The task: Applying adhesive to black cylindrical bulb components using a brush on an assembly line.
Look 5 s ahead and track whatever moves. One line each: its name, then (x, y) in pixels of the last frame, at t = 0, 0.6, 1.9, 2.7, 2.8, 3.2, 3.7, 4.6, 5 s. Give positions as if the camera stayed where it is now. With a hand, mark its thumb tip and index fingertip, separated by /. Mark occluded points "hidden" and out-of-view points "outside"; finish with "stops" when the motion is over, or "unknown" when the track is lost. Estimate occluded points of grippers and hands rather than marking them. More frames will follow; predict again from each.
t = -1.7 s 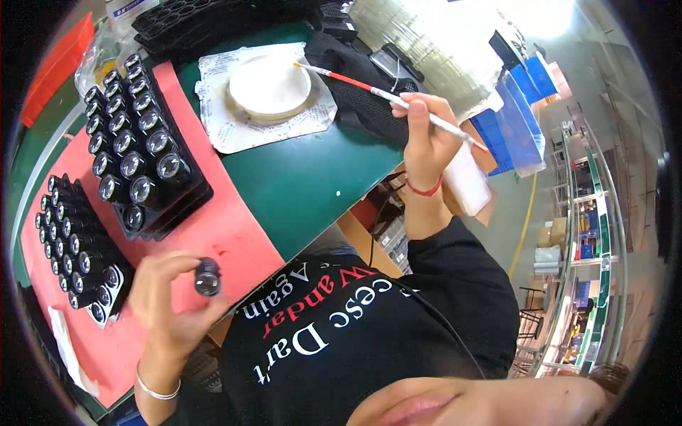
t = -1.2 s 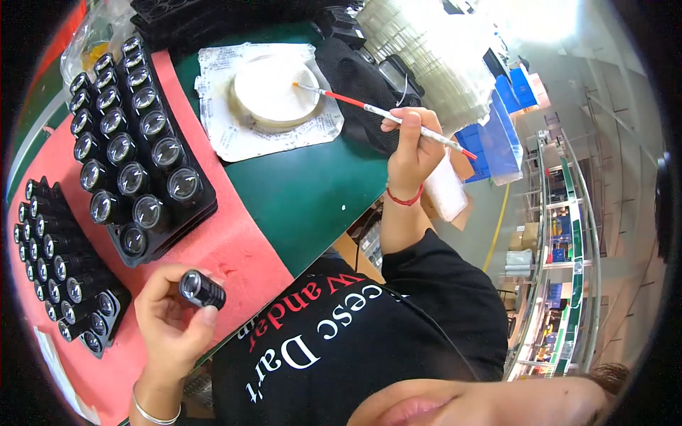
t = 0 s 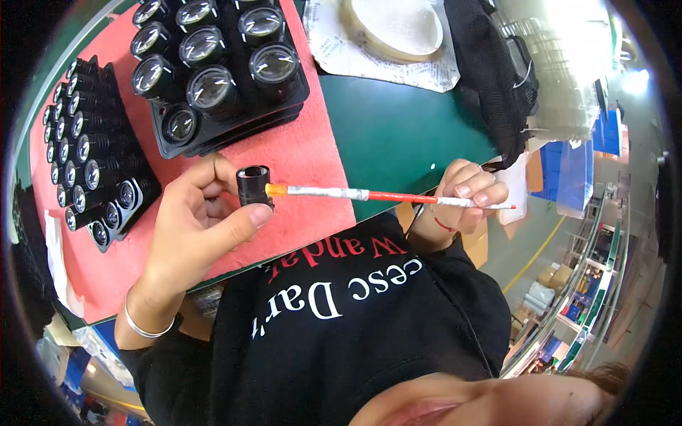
red and white paintbrush: (390, 197) (383, 208) (385, 213) (385, 211) (385, 209) (385, 199) (388, 212) (394, 198) (403, 184)
black cylindrical bulb component: (254, 187) (247, 196) (241, 204) (248, 194) (248, 192) (247, 191) (250, 194) (254, 221) (108, 215)
left hand: (264, 214)/(245, 194) (257, 220)/(237, 191) (245, 224)/(242, 183) (251, 218)/(243, 184) (252, 217)/(244, 182) (246, 213)/(246, 179) (254, 219)/(249, 179) (248, 235)/(242, 194) (128, 212)/(93, 218)
right hand: (477, 212)/(477, 198) (464, 217)/(469, 204) (457, 221)/(465, 208) (463, 222)/(466, 206) (459, 221)/(463, 204) (462, 215)/(465, 199) (471, 225)/(469, 204) (477, 219)/(472, 198) (482, 215)/(475, 192)

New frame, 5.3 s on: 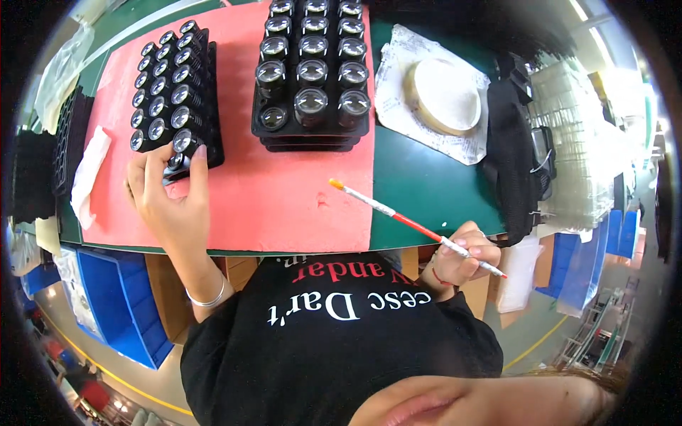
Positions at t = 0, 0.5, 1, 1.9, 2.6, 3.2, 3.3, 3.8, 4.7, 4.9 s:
red and white paintbrush: (418, 227) (439, 208) (437, 199) (415, 230) (415, 220) (429, 218) (422, 222) (409, 223) (419, 208) (422, 214)
black cylindrical bulb component: (311, 105) (311, 105) (306, 180) (310, 186) (314, 188) (315, 189) (315, 189) (313, 190) (303, 197) (302, 195)
left hand: (197, 154)/(175, 147) (290, 138)/(258, 117) (312, 183)/(298, 156) (315, 201)/(298, 192) (315, 201)/(301, 191) (313, 200)/(305, 186) (314, 200)/(306, 187) (312, 201)/(303, 189) (298, 208)/(295, 191) (298, 209)/(294, 185)
right hand: (473, 264)/(474, 249) (494, 255)/(488, 240) (503, 243)/(495, 231) (488, 270)/(479, 250) (486, 259)/(476, 242) (492, 259)/(484, 245) (489, 260)/(483, 245) (471, 262)/(473, 247) (478, 242)/(480, 233) (483, 246)/(484, 235)

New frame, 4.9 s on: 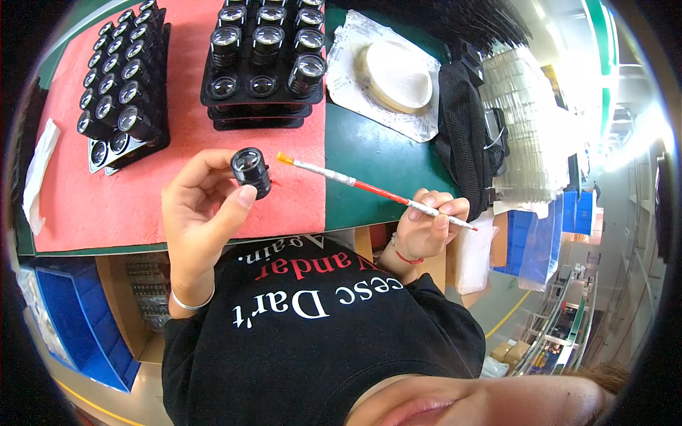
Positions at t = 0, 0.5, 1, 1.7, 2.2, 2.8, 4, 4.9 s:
red and white paintbrush: (377, 191) (381, 187) (382, 187) (452, 157) (467, 157) (464, 150) (384, 189) (382, 187)
black cylindrical bulb component: (252, 173) (101, 143) (107, 137) stops
black cylindrical bulb component: (307, 72) (307, 72) (307, 72) (283, 73) (266, 167) (273, 188) (273, 169) (264, 178)
left hand: (248, 187)/(243, 163) (111, 154)/(91, 146) (120, 145)/(89, 140) (299, 94)/(278, 65) (277, 176)/(282, 147) (276, 196)/(286, 163) (278, 185)/(267, 162) (269, 192)/(264, 161)
right hand: (445, 218)/(444, 208) (442, 223)/(442, 213) (445, 227)/(444, 212) (484, 221)/(480, 207) (478, 174)/(478, 172) (479, 158)/(472, 156) (462, 222)/(448, 206) (451, 228)/(442, 211)

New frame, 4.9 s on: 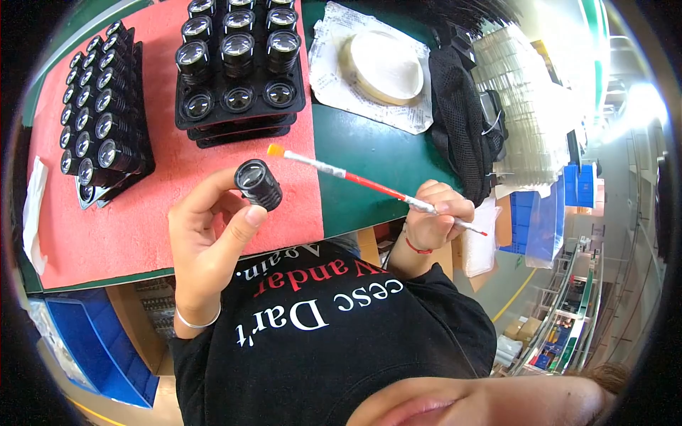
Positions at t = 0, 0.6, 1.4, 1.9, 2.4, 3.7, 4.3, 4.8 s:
red and white paintbrush: (378, 187) (393, 182) (394, 182) (389, 195) (389, 197) (390, 230) (390, 224) (389, 221)
black cylindrical bulb component: (258, 184) (74, 186) (93, 172) (98, 169) (98, 169) hidden hidden hidden
left hand: (260, 208)/(252, 176) (84, 196)/(63, 199) (84, 204)/(64, 194) unknown
right hand: (454, 225)/(443, 206) (465, 216)/(451, 202) (463, 215)/(449, 202) (454, 222)/(443, 208) (454, 225)/(440, 209) (450, 240)/(439, 229) stops

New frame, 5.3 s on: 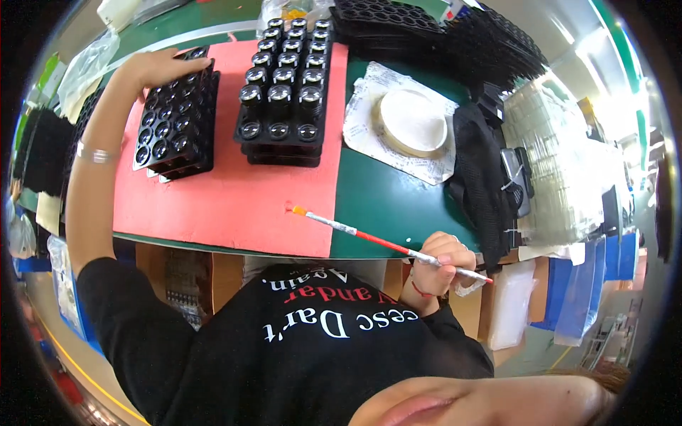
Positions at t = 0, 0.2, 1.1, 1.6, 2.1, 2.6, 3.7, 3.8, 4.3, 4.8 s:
red and white paintbrush: (392, 246) (394, 243) (484, 190) (471, 189) (399, 229) (394, 223) (404, 232) stops
black cylindrical bulb component: (250, 98) (250, 98) (307, 221) (292, 198) (295, 195) (292, 193) (193, 43) (194, 44) (197, 44) hidden
left hand: (204, 61)/(174, 51) (212, 71)/(194, 44) (302, 226)/(303, 204) (294, 214)/(288, 194) (298, 212)/(288, 197) (291, 209)/(288, 190) (190, 51)/(187, 41) (189, 53)/(186, 44) (187, 53)/(183, 39) (237, 84)/(228, 63)
right hand: (450, 273)/(443, 259) (452, 271)/(444, 256) (492, 199)/(491, 197) (519, 224)/(505, 218) (474, 254)/(459, 243) (463, 245)/(451, 236) (471, 251)/(456, 244) stops

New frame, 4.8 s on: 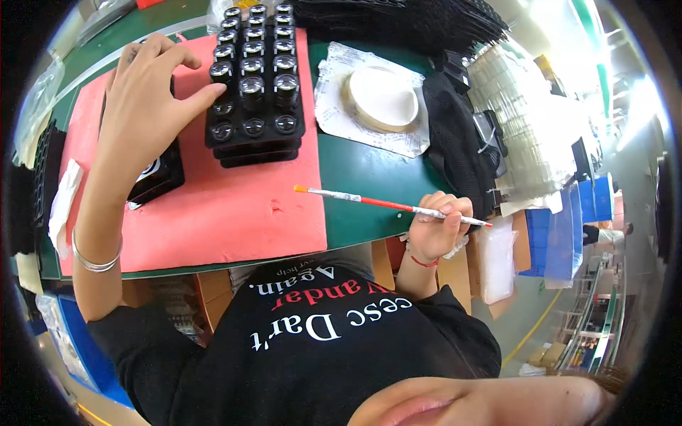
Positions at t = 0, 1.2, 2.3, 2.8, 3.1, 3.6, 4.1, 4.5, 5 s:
red and white paintbrush: (392, 206) (455, 156) (368, 204) (377, 196) (383, 207) (383, 206) (381, 205) (382, 209) (470, 164)
black cylindrical bulb component: (222, 75) (276, 215) (256, 194) (250, 193) (151, 222) (125, 61) (129, 61) (137, 57) (160, 48)
left hand: (198, 84)/(185, 63) (271, 225)/(274, 201) (267, 211)/(256, 195) (258, 211)/(255, 186) (163, 221)/(146, 181) (124, 68)/(122, 59) (127, 70)/(126, 58) (188, 100)/(169, 75) (235, 114)/(233, 88)
right hand: (460, 215)/(445, 211) (475, 162)/(467, 161) (444, 225)/(429, 212) (449, 227)/(435, 214) (459, 222)/(441, 215) (454, 222)/(437, 214) (451, 220)/(435, 212) (454, 223)/(438, 217) (498, 192)/(489, 185)

